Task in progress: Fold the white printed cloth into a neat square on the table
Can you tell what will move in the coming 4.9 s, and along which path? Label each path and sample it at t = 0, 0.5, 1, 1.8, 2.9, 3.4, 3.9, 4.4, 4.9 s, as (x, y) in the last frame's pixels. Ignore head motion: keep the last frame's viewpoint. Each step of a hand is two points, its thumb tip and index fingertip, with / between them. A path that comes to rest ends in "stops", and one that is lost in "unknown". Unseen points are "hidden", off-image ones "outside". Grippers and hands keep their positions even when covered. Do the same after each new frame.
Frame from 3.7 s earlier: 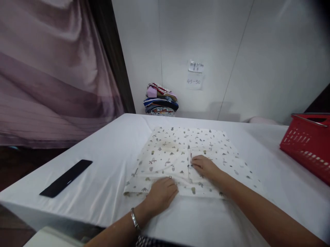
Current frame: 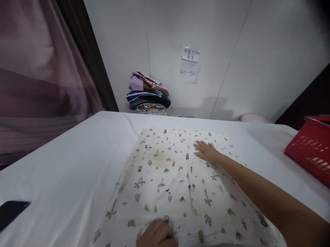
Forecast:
white printed cloth: (186, 173) (182, 171) (188, 174) (199, 185) (199, 185) (199, 182) (197, 180) (199, 179) (199, 183)
right hand: (195, 150)/(193, 142) (207, 138)/(209, 133) (205, 153)/(202, 146) (238, 237)/(223, 215) (225, 235)/(214, 228) (226, 218)/(217, 214) (228, 234)/(215, 227) (219, 225)/(212, 222) (225, 246)/(212, 233)

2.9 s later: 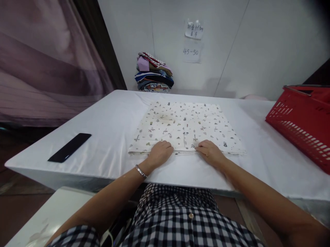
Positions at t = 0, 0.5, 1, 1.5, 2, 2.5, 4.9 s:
white printed cloth: (187, 126) (186, 124) (186, 124) (187, 124) (187, 125) (187, 125) (180, 126)
left hand: (173, 148)/(171, 151) (172, 142)/(172, 144) (173, 150)/(174, 150) (176, 149)/(176, 151) (178, 155)/(179, 153) (172, 151)/(179, 150) unknown
right hand: (199, 149)/(194, 149) (201, 142)/(197, 143) (201, 150)/(195, 149) (196, 146)/(193, 147) (198, 154)/(192, 151) (207, 150)/(198, 145) (161, 120)/(158, 115)

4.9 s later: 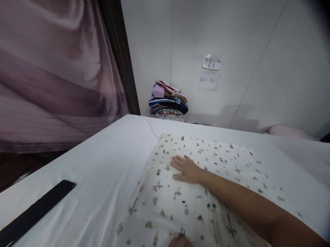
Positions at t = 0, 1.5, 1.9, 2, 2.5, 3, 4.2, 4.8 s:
white printed cloth: (202, 185) (201, 185) (202, 184) (202, 185) (204, 186) (204, 186) (209, 196) (206, 195)
right hand: (175, 172)/(170, 158) (191, 142)/(193, 137) (198, 150)/(201, 144) (198, 148)/(201, 142) (207, 152)/(208, 147) (293, 207)/(291, 196) outside outside

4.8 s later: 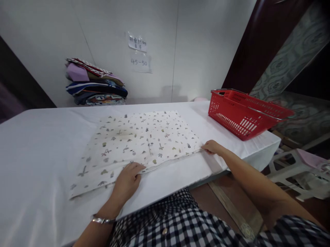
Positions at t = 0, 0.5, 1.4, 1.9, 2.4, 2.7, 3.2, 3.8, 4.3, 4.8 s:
left hand: (137, 174)/(145, 168) (137, 174)/(145, 168) (138, 173)/(145, 168) (139, 173)/(146, 169) (142, 175)/(151, 170) (142, 175)/(150, 169) (153, 171)/(155, 168) (153, 171)/(155, 168) (153, 171)/(155, 168) (151, 172)/(157, 167)
right hand: (202, 148)/(206, 151) (201, 147)/(203, 147) (199, 146)/(203, 148) (197, 151)/(203, 151) (205, 144)/(207, 143) (205, 147)/(206, 143) (207, 145)/(205, 145) (205, 147)/(204, 150) (207, 149)/(204, 150) (207, 150)/(201, 149)

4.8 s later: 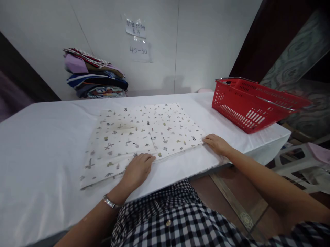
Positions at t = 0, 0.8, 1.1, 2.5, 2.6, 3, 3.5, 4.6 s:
white printed cloth: (147, 134) (148, 132) (147, 132) (155, 134) (154, 135) (152, 135) (150, 135) (149, 137)
left hand: (149, 164)/(156, 159) (149, 162)/(158, 155) (168, 153)/(174, 152) (153, 163)/(157, 161) (143, 169)/(146, 164) (76, 205)/(76, 190) (78, 191)/(82, 186) (79, 189)/(87, 187)
right hand: (207, 143)/(202, 142) (208, 143)/(203, 141) (204, 143)/(199, 141) (183, 154)/(179, 153) (183, 155)/(179, 152) (183, 156)/(180, 152) (182, 156)/(180, 152) (90, 187)/(97, 183)

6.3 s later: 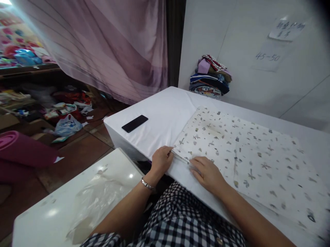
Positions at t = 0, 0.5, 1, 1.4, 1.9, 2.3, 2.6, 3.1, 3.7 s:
left hand: (170, 153)/(175, 150) (171, 153)/(175, 148) (175, 153)/(178, 154) (173, 152)/(177, 153) (179, 157)/(184, 154) (178, 157)/(181, 157) (176, 157)/(178, 157) (173, 159)/(179, 160) (172, 160)/(177, 161)
right hand: (192, 169)/(189, 162) (198, 162)/(191, 161) (194, 162)/(190, 161) (193, 161)/(190, 161) (194, 161)/(189, 161) (193, 162)/(188, 162) (193, 163)/(187, 163) (192, 164)/(187, 164) (184, 166)/(178, 157)

